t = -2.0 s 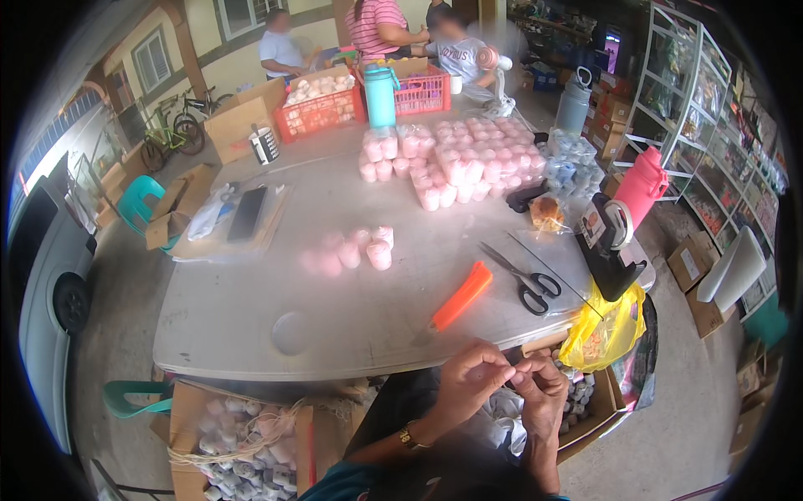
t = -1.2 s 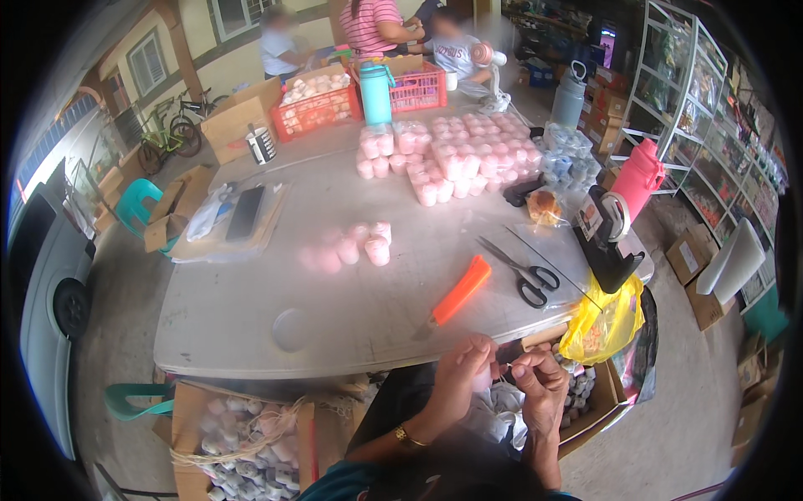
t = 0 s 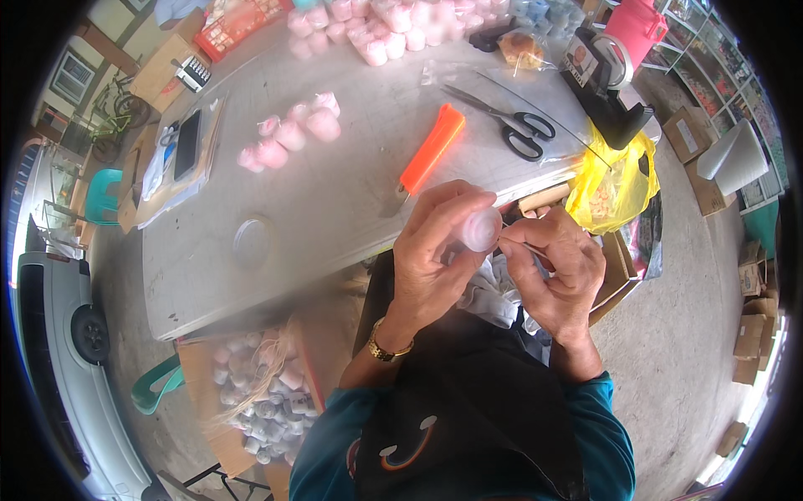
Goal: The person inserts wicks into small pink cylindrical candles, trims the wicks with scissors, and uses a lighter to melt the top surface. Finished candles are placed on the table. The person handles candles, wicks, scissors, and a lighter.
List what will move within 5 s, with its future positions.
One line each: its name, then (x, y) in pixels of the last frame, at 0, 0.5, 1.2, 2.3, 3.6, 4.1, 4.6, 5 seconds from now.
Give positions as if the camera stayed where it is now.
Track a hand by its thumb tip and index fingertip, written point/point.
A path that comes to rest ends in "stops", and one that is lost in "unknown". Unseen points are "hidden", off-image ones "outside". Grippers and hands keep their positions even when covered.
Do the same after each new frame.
small pink candle: (479, 229) (479, 229) (484, 235) (497, 243) (493, 247) (483, 250) (470, 253) (464, 281)
thin wick string: (506, 235) hidden hidden hidden (524, 224) (517, 225) (504, 230) (500, 233)
left hand: (483, 243)/(490, 198) (470, 239)/(485, 200) (479, 240)/(497, 202) (487, 248)/(510, 214) (505, 272)/(503, 227) (499, 273)/(493, 231) (471, 251)/(473, 207) (454, 246)/(479, 233)
right hand: (508, 245)/(512, 236) (506, 241)/(509, 232) (500, 245)/(508, 232) (517, 251)/(523, 242) (531, 260)/(532, 243) (525, 264)/(523, 246) (492, 274)/(501, 259) (499, 268)/(502, 256)

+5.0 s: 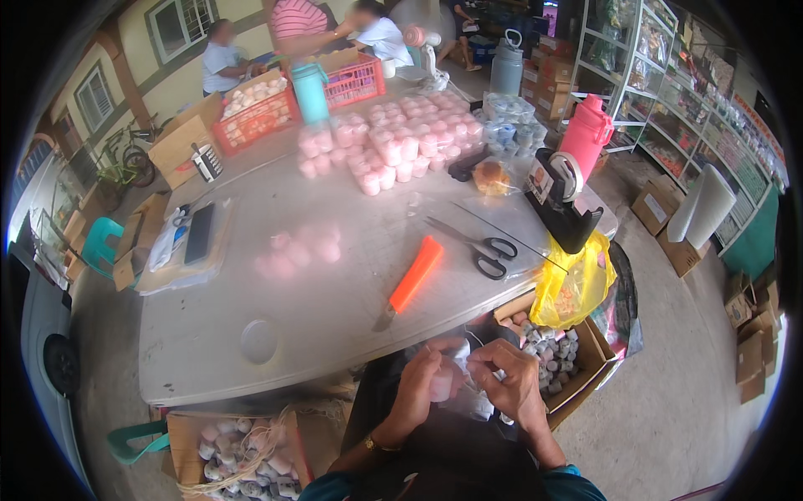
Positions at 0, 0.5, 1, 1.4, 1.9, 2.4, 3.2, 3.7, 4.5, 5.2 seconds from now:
thin wick string: (472, 339) (474, 341) (470, 340) (475, 357) (461, 344) (459, 348) (456, 345) (469, 348) (486, 352) (428, 341)
left hand: (433, 352)/(455, 341) (462, 365)/(467, 350) (453, 354)/(464, 340) (469, 360)/(467, 356) (459, 354)/(457, 349) (456, 354)/(455, 346) (447, 351)/(446, 344) (456, 361)/(463, 348) (461, 365)/(477, 349) (443, 358)/(449, 353)
right hand: (472, 368)/(474, 357) (477, 357)/(480, 351) (475, 358)/(481, 352) (475, 351)/(480, 344) (474, 356)/(468, 344) (470, 351)/(467, 338) (467, 349)/(466, 344) (473, 353)/(476, 345) (493, 353)/(499, 342) (473, 354)/(480, 346)

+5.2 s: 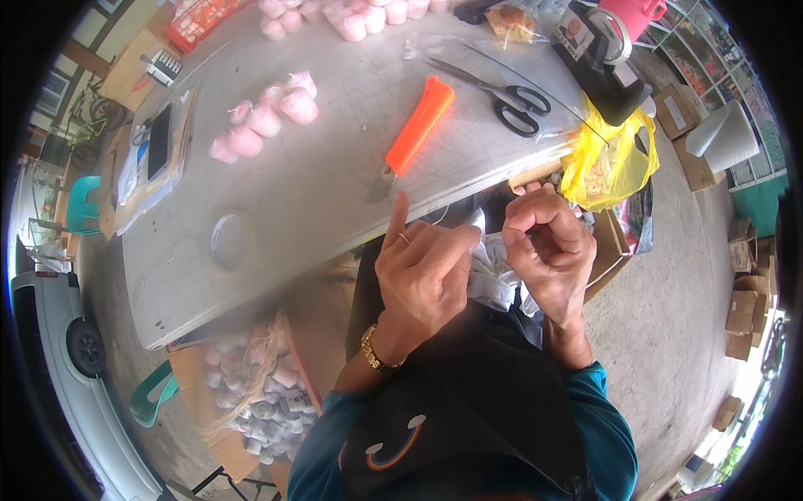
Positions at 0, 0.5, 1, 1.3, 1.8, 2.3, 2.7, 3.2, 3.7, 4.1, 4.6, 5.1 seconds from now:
small pink candle: hidden hidden (419, 224) (432, 224) (465, 235) (470, 249) (464, 250) (461, 247) (460, 275) (460, 269) (454, 268) (383, 264)
thin wick string: (442, 215) (492, 222) (476, 255) (512, 235) (534, 233) (525, 244) (519, 245) (515, 247) (470, 220) (473, 218) (472, 216) hidden
left hand: (462, 238)/(471, 233) (471, 241)/(458, 205) (467, 240)/(435, 194) (484, 234)/(444, 192) (517, 240)/(483, 219) (507, 239)/(483, 229) (500, 237)/(477, 227) (496, 233)/(475, 227) (500, 272)/(480, 269) (496, 265)/(479, 261) (492, 261)/(474, 258) (444, 250)/(416, 235)
right hand: (503, 236)/(513, 225) (457, 270)/(450, 223) (485, 270)/(469, 267) (563, 245)/(541, 247) (570, 214)/(552, 249) (546, 218)/(541, 252) (540, 225)/(536, 249) (535, 226)/(527, 236) (530, 268)/(534, 292) (527, 261)/(535, 285) (521, 254)/(532, 282) (526, 171)/(517, 172)

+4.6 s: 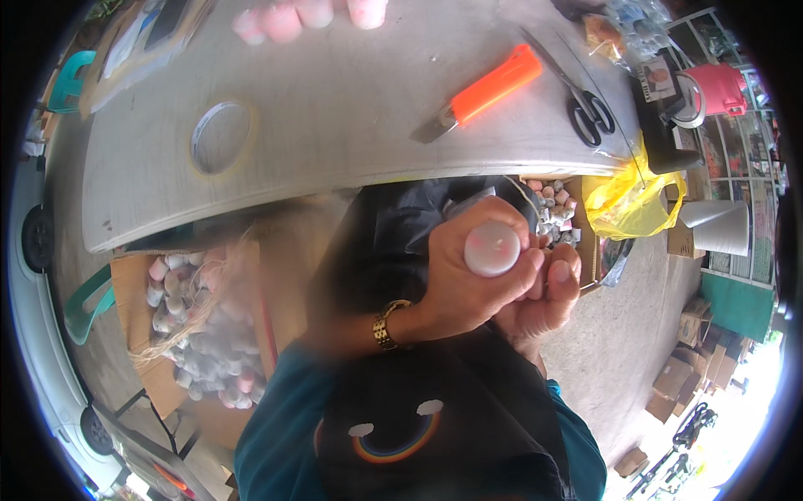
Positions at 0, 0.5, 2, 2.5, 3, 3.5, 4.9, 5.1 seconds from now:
small pink candle: (492, 248) (423, 218) (502, 197) (520, 203) (524, 206) (531, 218) (529, 215) (523, 207)
black-handled scissors: (578, 96) (578, 96) (607, 89) (645, 225) (699, 364) (659, 273) (657, 244) (705, 310)
thin wick string: (526, 200) hidden hidden (523, 136) (527, 134) (529, 145) hidden hidden
left hand: (533, 255)/(520, 246) (495, 227)/(473, 200) (532, 214)/(520, 174) (539, 205)/(532, 188) (545, 205)/(537, 195) (538, 197)/(539, 186) (535, 215)/(541, 201) (540, 220)/(541, 208)
right hand: (562, 259)/(552, 287) (595, 182)/(579, 176) (597, 91)/(605, 95) (638, 201)/(615, 180) (678, 297)/(664, 261) (669, 263)/(642, 230) (663, 270)/(648, 237) (694, 296)/(644, 236)

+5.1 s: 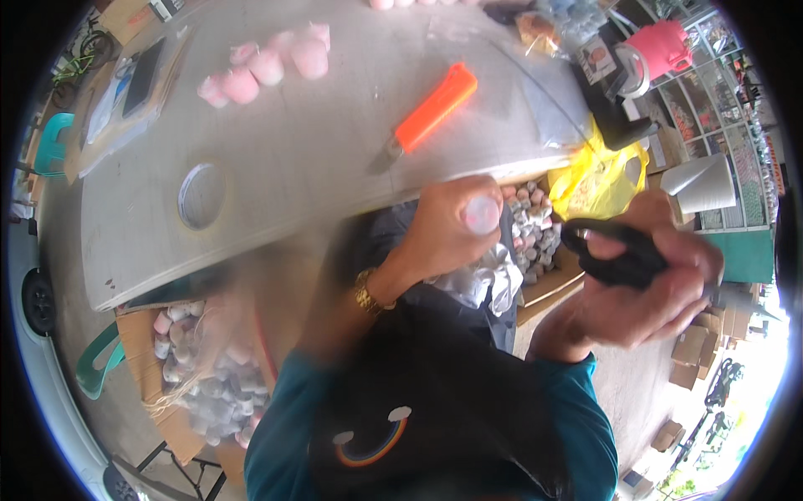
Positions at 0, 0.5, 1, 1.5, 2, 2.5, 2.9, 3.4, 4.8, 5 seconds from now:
small pink candle: (481, 213) (476, 208) (487, 275) (417, 247) (400, 209) (399, 205) (399, 225) (403, 227) (396, 228) (403, 233)
black-handled scissors: (652, 263) (573, 216) (493, 180) (500, 252) (550, 210) (480, 284) (481, 275) (479, 271) (474, 272) (472, 268)
thin wick string: hidden hidden hidden (460, 243) (426, 172) (437, 160) (442, 189) (446, 193) (429, 201) hidden
left hand: (499, 222)/(496, 210) (496, 219)/(495, 185) (488, 309)/(524, 263) (423, 247)/(453, 236) (391, 161)/(448, 153) (386, 156)/(447, 140) (396, 168)/(468, 165) (406, 175)/(472, 173) (403, 182)/(459, 179) (409, 191)/(464, 185)
right hand: (649, 254)/(583, 211) (585, 195)/(560, 182) (515, 202)/(467, 182) (501, 245)/(478, 244) (542, 211)/(519, 201) (505, 330)/(456, 287) (486, 333)/(463, 275) (472, 326)/(462, 273) (455, 308)/(448, 265) (453, 307)/(448, 263)

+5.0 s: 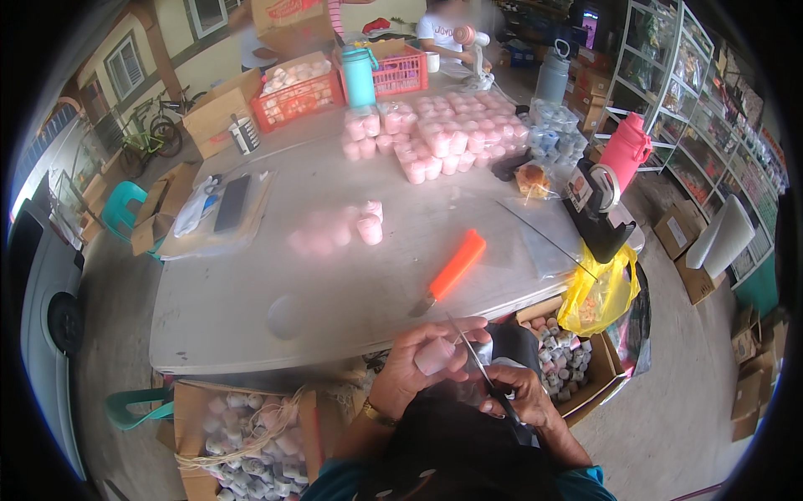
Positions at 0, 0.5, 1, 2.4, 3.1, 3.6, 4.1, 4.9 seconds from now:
small pink candle: (435, 356) (436, 332) (439, 328) (458, 321) (432, 316) (403, 225) (384, 220) (384, 220)
black-handled scissors: (487, 378) (518, 308) (539, 245) (526, 260) stops
thin wick string: hidden hidden hidden (422, 300) (403, 300) (413, 319) (460, 339) hidden
left hand: (438, 326)/(479, 320) (417, 325)/(450, 297) (421, 315)/(450, 297) (469, 332)/(448, 293) (446, 331)/(425, 289) (424, 343)/(433, 325) (446, 359)/(450, 363) (490, 367)/(492, 352)
right hand: (474, 409)/(470, 378) (505, 367)/(518, 321) (534, 269)/(548, 243) (479, 322)/(457, 306) (441, 341)/(442, 293) (412, 229)/(412, 207) (500, 317)/(489, 310) (567, 350)/(563, 349)

